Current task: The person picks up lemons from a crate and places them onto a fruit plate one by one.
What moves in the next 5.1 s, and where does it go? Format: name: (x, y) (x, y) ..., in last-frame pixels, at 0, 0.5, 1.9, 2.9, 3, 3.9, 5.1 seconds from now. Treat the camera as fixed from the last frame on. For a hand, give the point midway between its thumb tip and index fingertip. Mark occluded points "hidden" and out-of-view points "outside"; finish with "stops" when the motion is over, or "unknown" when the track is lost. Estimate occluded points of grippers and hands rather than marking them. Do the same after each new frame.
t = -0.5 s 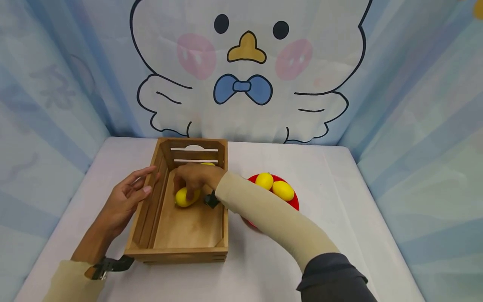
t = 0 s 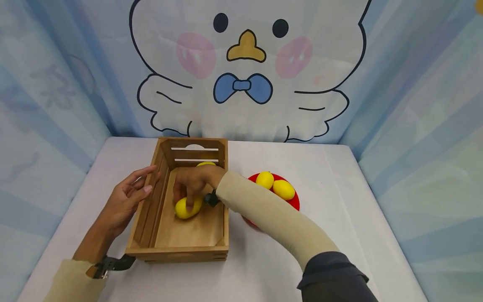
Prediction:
yellow lemon: (187, 207) (184, 217) (172, 211) (188, 190) (192, 187) (233, 173) (267, 186)
right hand: (184, 207) (181, 216) (171, 207) (190, 185) (194, 182) (236, 169) (269, 182)

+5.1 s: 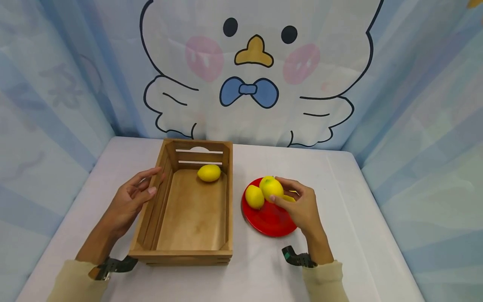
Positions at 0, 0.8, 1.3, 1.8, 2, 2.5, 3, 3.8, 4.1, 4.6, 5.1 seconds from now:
yellow lemon: (272, 190) (276, 197) (277, 202) (276, 203) stops
right hand: (274, 186) (277, 194) (275, 197) (275, 199) (275, 199) (275, 198) (277, 187) (262, 158) (252, 147) (227, 132) (202, 128)

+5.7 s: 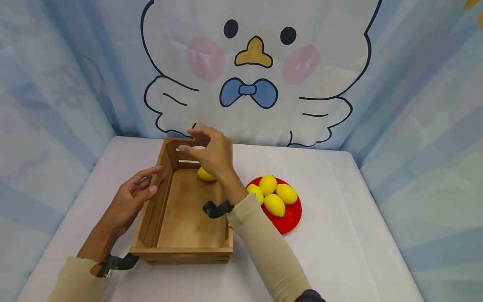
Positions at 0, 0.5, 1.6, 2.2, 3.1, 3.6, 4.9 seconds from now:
yellow lemon: (208, 174) (208, 174) (209, 174) (206, 175) (197, 188) (190, 192) (190, 201)
right hand: (188, 140) (185, 146) (194, 167) (194, 170) (190, 178) (190, 187) (189, 200)

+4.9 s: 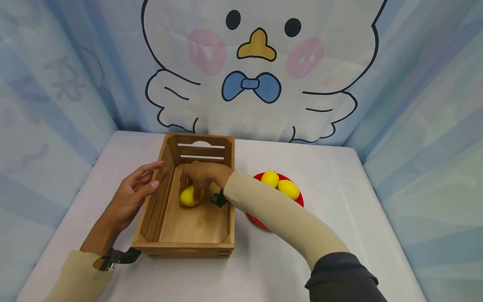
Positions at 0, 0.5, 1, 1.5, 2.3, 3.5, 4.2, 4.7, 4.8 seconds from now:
yellow lemon: (191, 196) (188, 213) (182, 215) (179, 214) (174, 207) (184, 200) (210, 189) (230, 182) (232, 181)
right hand: (190, 195) (187, 212) (182, 215) (179, 211) (174, 201) (185, 194) (212, 184) (233, 179) (235, 178)

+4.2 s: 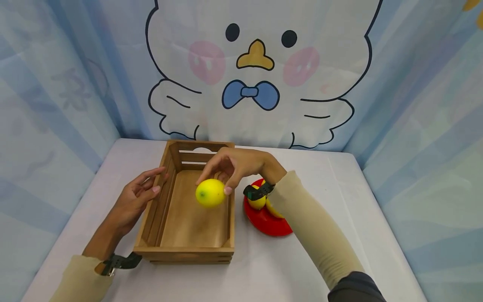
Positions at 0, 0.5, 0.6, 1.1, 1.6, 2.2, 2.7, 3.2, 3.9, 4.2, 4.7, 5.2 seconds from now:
yellow lemon: (211, 193) (229, 186) (232, 185) (246, 184) (264, 186) (280, 191) (284, 198) (285, 205) (281, 214) (276, 219) stops
right hand: (212, 188) (232, 183) (235, 182) (249, 182) (267, 183) (282, 188) (287, 195) (288, 202) (284, 211) (277, 217) (273, 219) (273, 218)

